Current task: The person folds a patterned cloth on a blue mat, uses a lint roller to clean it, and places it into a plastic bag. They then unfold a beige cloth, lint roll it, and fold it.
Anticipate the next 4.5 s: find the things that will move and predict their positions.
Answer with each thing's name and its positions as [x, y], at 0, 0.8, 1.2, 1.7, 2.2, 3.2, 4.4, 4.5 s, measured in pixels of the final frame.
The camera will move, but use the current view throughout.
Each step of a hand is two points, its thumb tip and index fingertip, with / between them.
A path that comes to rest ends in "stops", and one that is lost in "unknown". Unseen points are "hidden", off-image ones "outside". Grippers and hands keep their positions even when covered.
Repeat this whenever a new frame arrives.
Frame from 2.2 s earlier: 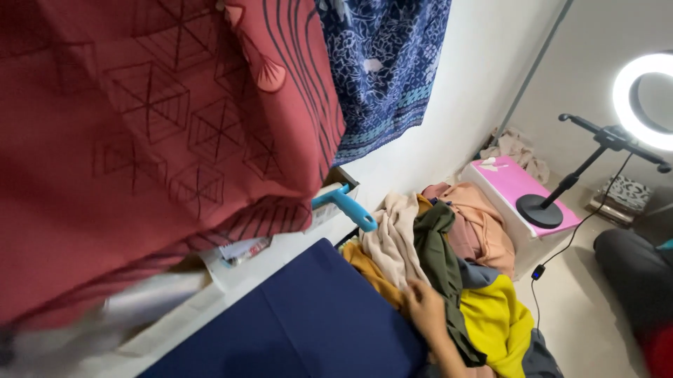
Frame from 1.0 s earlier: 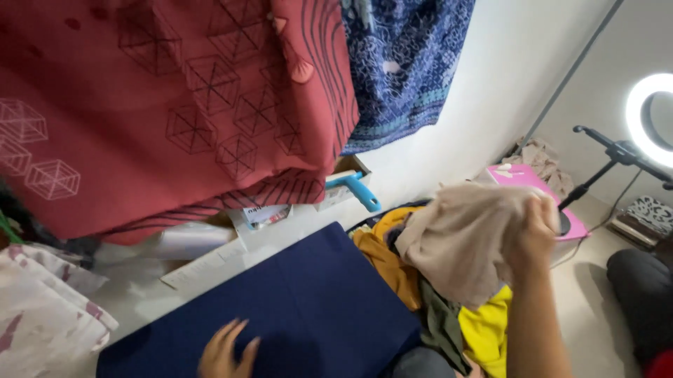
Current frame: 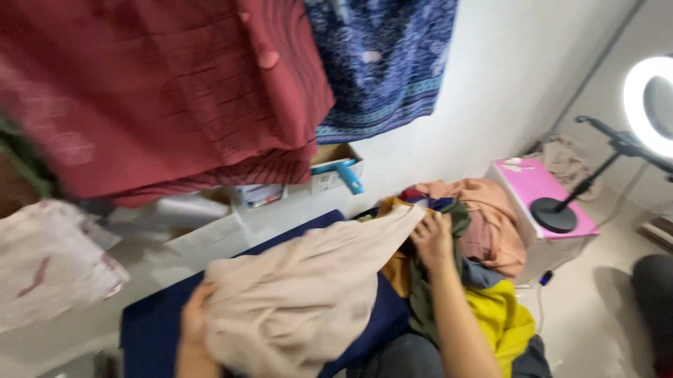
beige cloth: [297, 302] [274, 339] [265, 346] [236, 363] outside [245, 354] [282, 375] [282, 377]
left hand: [216, 291]/[223, 279] [178, 342]/[179, 338] [171, 361]/[177, 370] outside/[119, 366] [176, 347]/[166, 324] outside outside/[216, 351] outside/[233, 359]
right hand: [435, 216]/[439, 212] [328, 353]/[314, 322] [325, 317]/[318, 314] [321, 327]/[305, 315] [268, 348]/[261, 349] [310, 286]/[310, 282] [303, 268]/[295, 266] [311, 264]/[302, 259]

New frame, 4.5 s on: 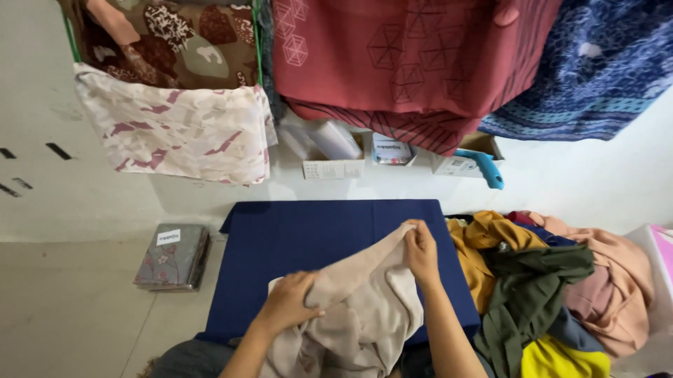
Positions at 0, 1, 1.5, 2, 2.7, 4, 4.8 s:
beige cloth: [352, 313] [350, 356] [365, 334] [342, 265] [335, 254] [338, 276] [342, 292]
left hand: [318, 314]/[317, 281] [229, 377]/[227, 363] [197, 272]/[195, 250] [236, 227]/[231, 214] [248, 223]/[246, 224] [258, 250]/[250, 234] [234, 333]/[222, 347]
right hand: [411, 233]/[404, 226] [525, 244]/[520, 233] [562, 238]/[562, 236] [452, 199]/[453, 200] [426, 215]/[436, 210] [428, 246]/[442, 232] [447, 328]/[447, 332]

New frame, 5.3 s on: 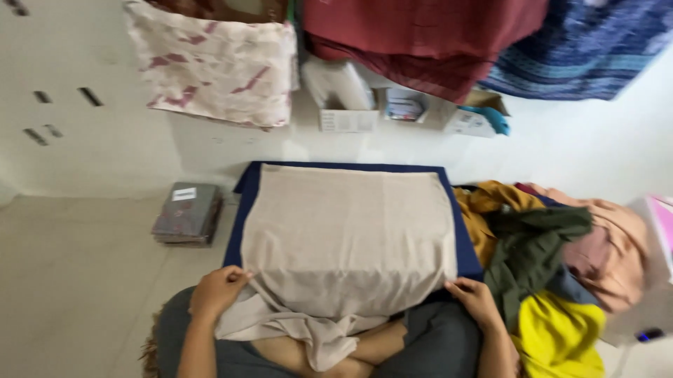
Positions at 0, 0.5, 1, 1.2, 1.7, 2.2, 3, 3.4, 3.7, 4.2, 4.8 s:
beige cloth: [347, 247] [346, 247] [349, 249] [346, 248] [349, 254] [346, 241] [344, 227] [349, 217] [348, 232] stops
blue-handled lint roller: [490, 116] [490, 116] [490, 116] [490, 116] [490, 116] [490, 116] [490, 116] [490, 116] [490, 116] [494, 104] [283, 240]
left hand: [249, 277]/[244, 282] [240, 273]/[240, 287] [241, 277]/[237, 286] [242, 273]/[237, 285] [240, 280]/[232, 296] [306, 252]/[299, 229] [274, 199]/[269, 187] [292, 189]/[288, 170] [281, 189]/[262, 172] [214, 204]/[205, 193] [209, 222]/[210, 216]
right hand: [449, 286]/[447, 290] [471, 281]/[465, 284] [471, 283]/[477, 271] [471, 286]/[478, 273] [473, 287]/[475, 275] [351, 266]/[345, 245] [417, 190]/[422, 180] [399, 187]/[402, 175] [451, 185]/[453, 180] [497, 116]/[508, 104] [308, 257]/[299, 238]

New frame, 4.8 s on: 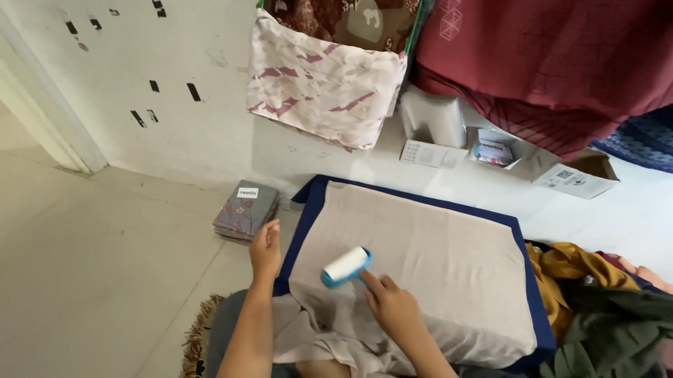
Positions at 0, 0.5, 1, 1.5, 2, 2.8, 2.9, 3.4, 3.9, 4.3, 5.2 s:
blue-handled lint roller: [349, 269] [346, 262] [357, 221] [370, 256] [392, 229] [448, 303] [444, 264] [449, 266] [493, 262] [490, 254] [500, 237]
left hand: [278, 230]/[279, 224] [289, 232]/[290, 227] [318, 252]/[311, 234] [314, 259]/[307, 239] [340, 237]/[338, 219] [336, 239]/[329, 219] stops
right hand: [369, 292]/[364, 270] [363, 286]/[360, 266] [365, 237]/[366, 222] [384, 285]/[383, 265] [399, 254]/[402, 237] [454, 324]/[460, 306] [448, 293]/[456, 276] [459, 310]/[459, 283] [503, 300]/[503, 275] [505, 294]/[503, 266] [512, 270]/[509, 247]

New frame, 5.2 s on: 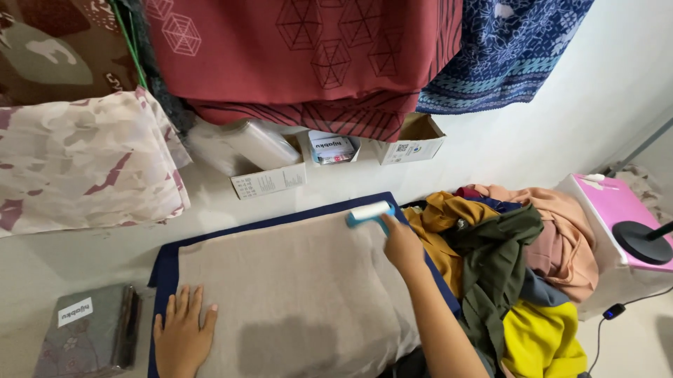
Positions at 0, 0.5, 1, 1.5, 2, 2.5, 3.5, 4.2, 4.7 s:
blue-handled lint roller: [372, 215] [423, 292] [379, 205] [462, 316] [363, 223] [426, 300] [353, 268] [284, 260] [331, 296]
left hand: [215, 310]/[196, 289] [218, 308]/[199, 288] [215, 311]/[196, 289] [218, 310]/[198, 290] [223, 333]/[210, 310] [225, 329]/[212, 306] [221, 319]/[207, 299] [215, 319]/[203, 300] [214, 318]/[199, 300]
right hand: [396, 239]/[385, 218] [459, 344]/[442, 303] [404, 231]/[391, 208] [500, 368]/[486, 326] [388, 246]/[375, 224] [468, 348]/[452, 309] [373, 302]/[374, 278] [311, 277]/[304, 258] [359, 325]/[356, 301]

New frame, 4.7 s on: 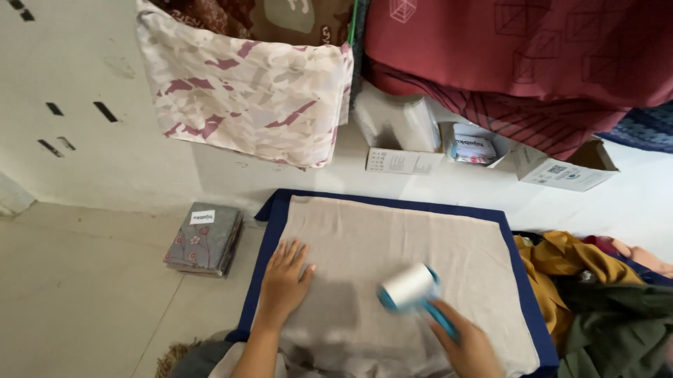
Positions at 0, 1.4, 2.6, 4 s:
blue-handled lint roller: [412, 291] [447, 331] [496, 288] [486, 223]
left hand: [312, 266]/[304, 246] [301, 264]/[294, 246] [299, 275]/[293, 253] [291, 272]/[288, 254]
right hand: [434, 330]/[435, 306] [477, 350]/[468, 332] [499, 321]/[507, 298] [495, 254]/[494, 227]

